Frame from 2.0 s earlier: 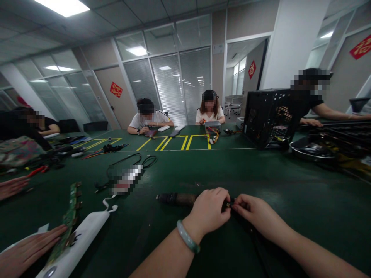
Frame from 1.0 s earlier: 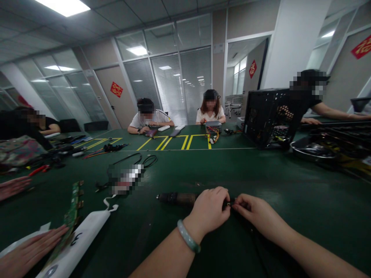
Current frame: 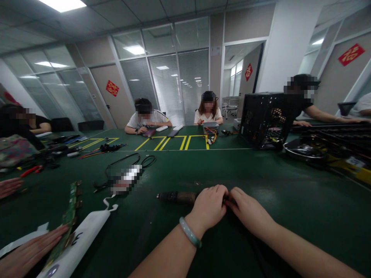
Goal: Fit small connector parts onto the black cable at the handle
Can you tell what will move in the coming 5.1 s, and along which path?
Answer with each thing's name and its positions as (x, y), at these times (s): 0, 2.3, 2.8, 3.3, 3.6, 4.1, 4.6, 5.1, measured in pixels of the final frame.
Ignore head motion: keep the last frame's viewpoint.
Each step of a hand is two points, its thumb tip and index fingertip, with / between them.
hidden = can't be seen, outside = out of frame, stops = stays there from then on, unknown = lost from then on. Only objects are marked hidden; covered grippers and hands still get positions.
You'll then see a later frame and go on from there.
black and brown electric screwdriver with cable: hidden hidden hidden (270, 215) (196, 202) stops
left hand: (224, 204)/(227, 197) (237, 216)/(237, 200) unknown

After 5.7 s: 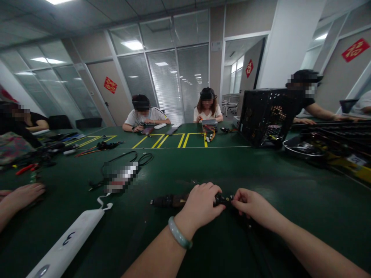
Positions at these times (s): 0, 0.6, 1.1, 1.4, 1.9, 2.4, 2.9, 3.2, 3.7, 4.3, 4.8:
black and brown electric screwdriver with cable: (188, 201) (191, 191) (192, 197) stops
left hand: (225, 208)/(222, 195) (218, 199)/(217, 188) (222, 207)/(224, 200) (220, 204)/(222, 198) (223, 204)/(223, 199) stops
right hand: (232, 202)/(235, 205) (233, 210)/(236, 212) (237, 197)/(238, 199) (234, 205)/(234, 205) (232, 206)/(231, 206) (232, 204)/(230, 205) stops

